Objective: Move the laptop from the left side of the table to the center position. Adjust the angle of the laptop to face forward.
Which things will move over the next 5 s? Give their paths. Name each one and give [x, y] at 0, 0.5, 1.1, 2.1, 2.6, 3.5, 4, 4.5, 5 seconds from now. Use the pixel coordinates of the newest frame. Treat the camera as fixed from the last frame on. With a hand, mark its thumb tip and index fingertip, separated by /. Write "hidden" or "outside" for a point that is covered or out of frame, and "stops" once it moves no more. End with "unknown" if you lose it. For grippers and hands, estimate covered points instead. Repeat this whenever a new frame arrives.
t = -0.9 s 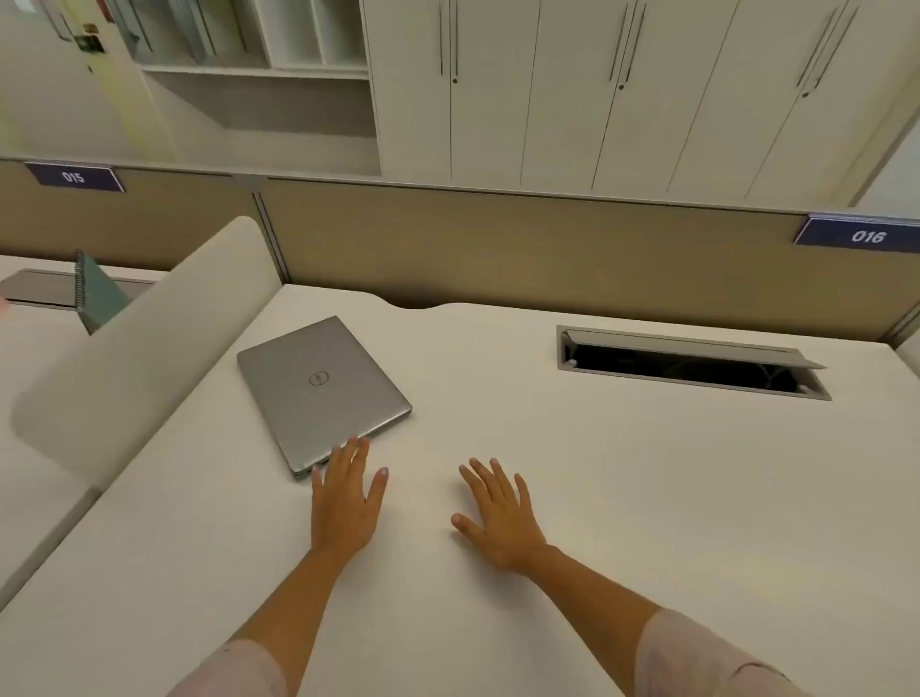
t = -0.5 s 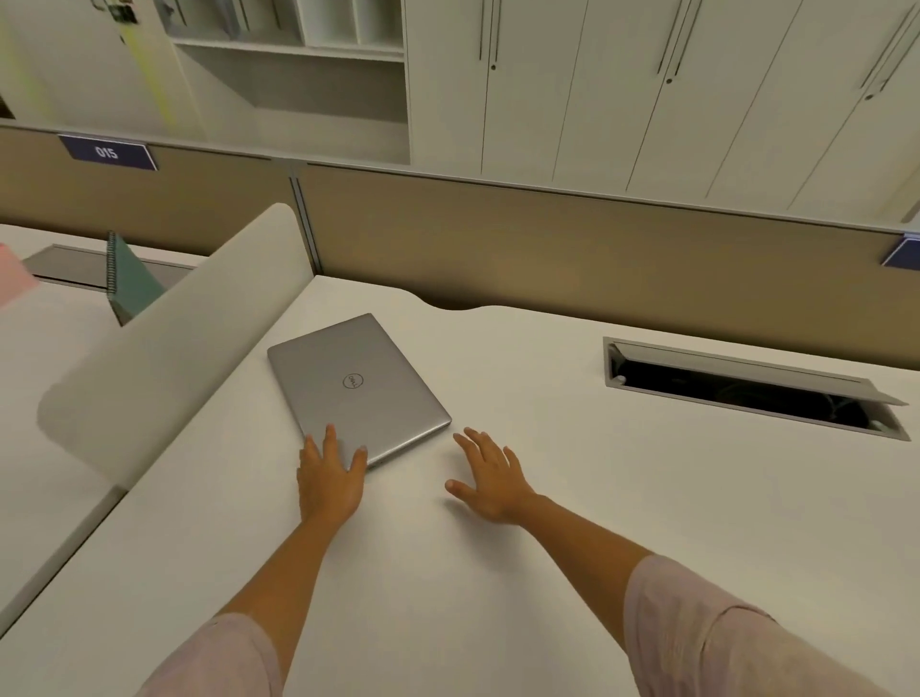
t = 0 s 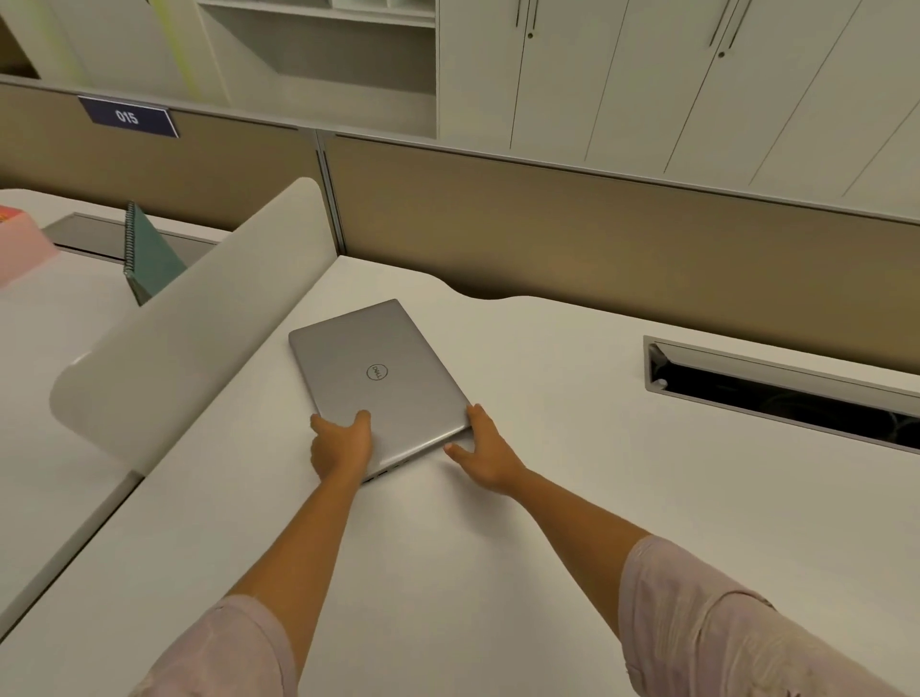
silver Dell laptop: [378, 375] [382, 377] [399, 396] [576, 511] [621, 550] [618, 550] [614, 547] [611, 545] [606, 541]
left hand: [363, 417]/[320, 422] [351, 400]/[339, 427] [360, 401]/[365, 460] [544, 516]/[491, 543] [584, 543]/[515, 566] [576, 539]/[509, 567] [547, 553]/[513, 521] [561, 649]/[510, 555] [570, 688]/[517, 555]
right hand: [445, 444]/[472, 404] [460, 417]/[494, 390] [460, 426]/[493, 425] [616, 630]/[661, 661] [648, 689]/outside [648, 689]/outside [704, 618]/[710, 620] [675, 512]/[692, 458] [656, 490]/[675, 450]

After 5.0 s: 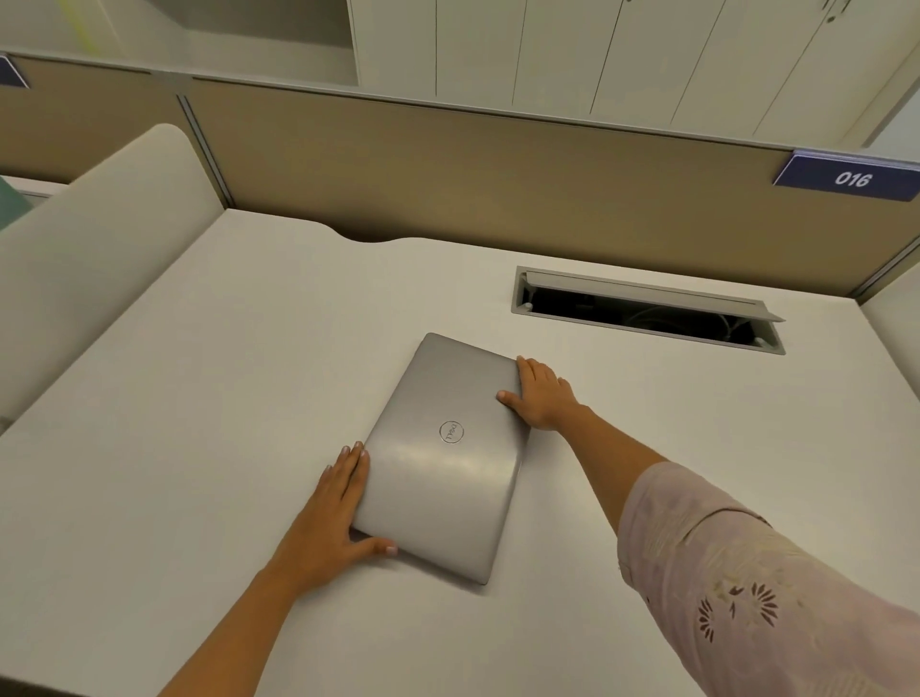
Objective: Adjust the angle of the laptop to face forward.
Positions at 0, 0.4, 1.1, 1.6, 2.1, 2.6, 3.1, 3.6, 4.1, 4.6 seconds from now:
silver Dell laptop: [451, 434] [479, 431] [529, 457] [532, 459] [532, 459] [524, 452] [520, 451] [520, 450] [521, 433] [521, 433]
left hand: [400, 544]/[364, 449] [402, 512]/[391, 423] [465, 489]/[474, 435] [520, 553]/[501, 494] [514, 547]/[494, 497] [474, 529]/[486, 467] [465, 510]/[465, 468] [454, 512]/[457, 474] [461, 496]/[469, 460] [456, 491]/[465, 455]
right hand: [500, 390]/[524, 357] [540, 405]/[573, 382] [607, 477]/[656, 473] [595, 533]/[609, 458] [578, 531]/[609, 461] [549, 533]/[598, 479] [550, 545]/[588, 494] [541, 555]/[572, 497] [544, 529]/[575, 475] [544, 529]/[573, 473]

